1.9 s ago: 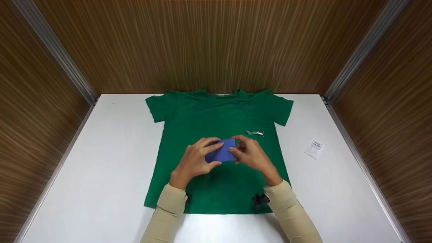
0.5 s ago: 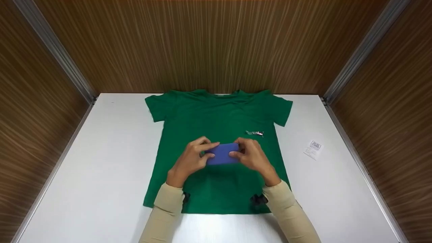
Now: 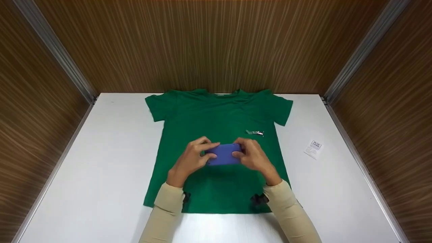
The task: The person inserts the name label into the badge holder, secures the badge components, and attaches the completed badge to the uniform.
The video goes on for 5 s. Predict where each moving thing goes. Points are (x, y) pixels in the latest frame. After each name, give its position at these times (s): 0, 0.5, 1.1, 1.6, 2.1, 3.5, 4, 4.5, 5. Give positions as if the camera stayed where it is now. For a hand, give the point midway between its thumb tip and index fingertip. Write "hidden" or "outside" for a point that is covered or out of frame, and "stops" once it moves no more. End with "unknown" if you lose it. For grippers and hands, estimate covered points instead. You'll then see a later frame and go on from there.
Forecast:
blue badge holder frame with clear window: (222, 155) (222, 152) (222, 153) (221, 153) (221, 153) (218, 152) (216, 151) (214, 152) (211, 148)
solid blue badge back cover: (224, 155) (224, 152) (226, 153) (228, 153) (230, 152) (232, 151) (233, 151) (235, 150) (241, 147)
left hand: (223, 148) (219, 146) (219, 147) (219, 147) (218, 146) (216, 145) (214, 145) (212, 144) (208, 142)
right hand: (236, 149) (233, 147) (235, 147) (237, 146) (238, 145) (240, 144) (241, 144) (244, 143) (249, 141)

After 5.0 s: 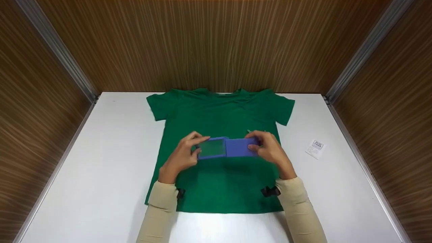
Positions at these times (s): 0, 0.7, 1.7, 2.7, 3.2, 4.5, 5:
solid blue badge back cover: (242, 147) (248, 147) (248, 152) (248, 154) stops
right hand: (251, 141) (256, 141) (256, 145) (256, 148) (256, 148) (249, 142) (243, 141)

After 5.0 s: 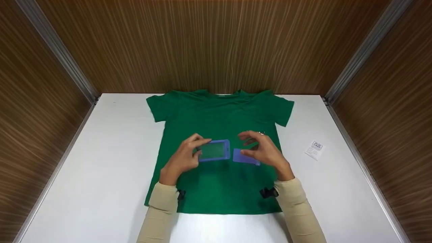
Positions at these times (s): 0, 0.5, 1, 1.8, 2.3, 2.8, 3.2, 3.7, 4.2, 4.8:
left hand: (209, 144) (212, 145) (214, 145) (216, 145) (216, 145) (216, 145) (221, 148) stops
right hand: (243, 143) (238, 144) (235, 144) (234, 148) (233, 149) (233, 148) (234, 148) (234, 147) (234, 146) (248, 141)

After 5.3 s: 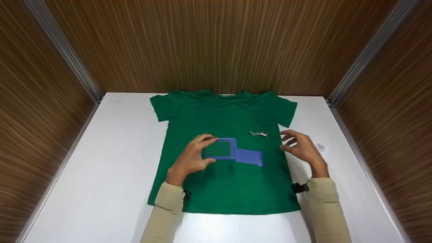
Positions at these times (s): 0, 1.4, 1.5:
right hand: (284, 139) (323, 142) (322, 143)

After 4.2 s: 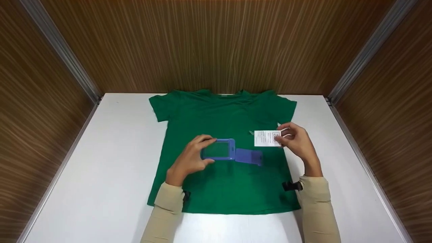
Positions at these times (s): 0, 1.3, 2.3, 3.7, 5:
white printed name label: (268, 138) (242, 148) (232, 153) (225, 154) (221, 149)
left hand: (220, 148) (221, 149) (228, 153) stops
right hand: (279, 132) (253, 141) (241, 147) (241, 145) (258, 152)

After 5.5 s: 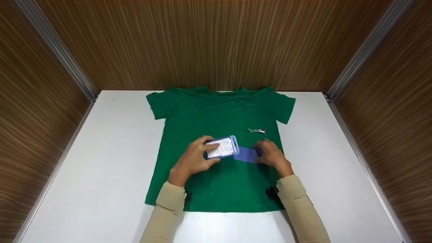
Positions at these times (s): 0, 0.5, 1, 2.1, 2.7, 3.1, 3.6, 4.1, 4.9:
solid blue badge back cover: (247, 155) (248, 154) (249, 153) (251, 149) (252, 147) (253, 145) (255, 144) stops
right hand: (257, 152) (258, 151) (260, 148) (261, 141) (262, 139) (264, 136) (265, 134) stops

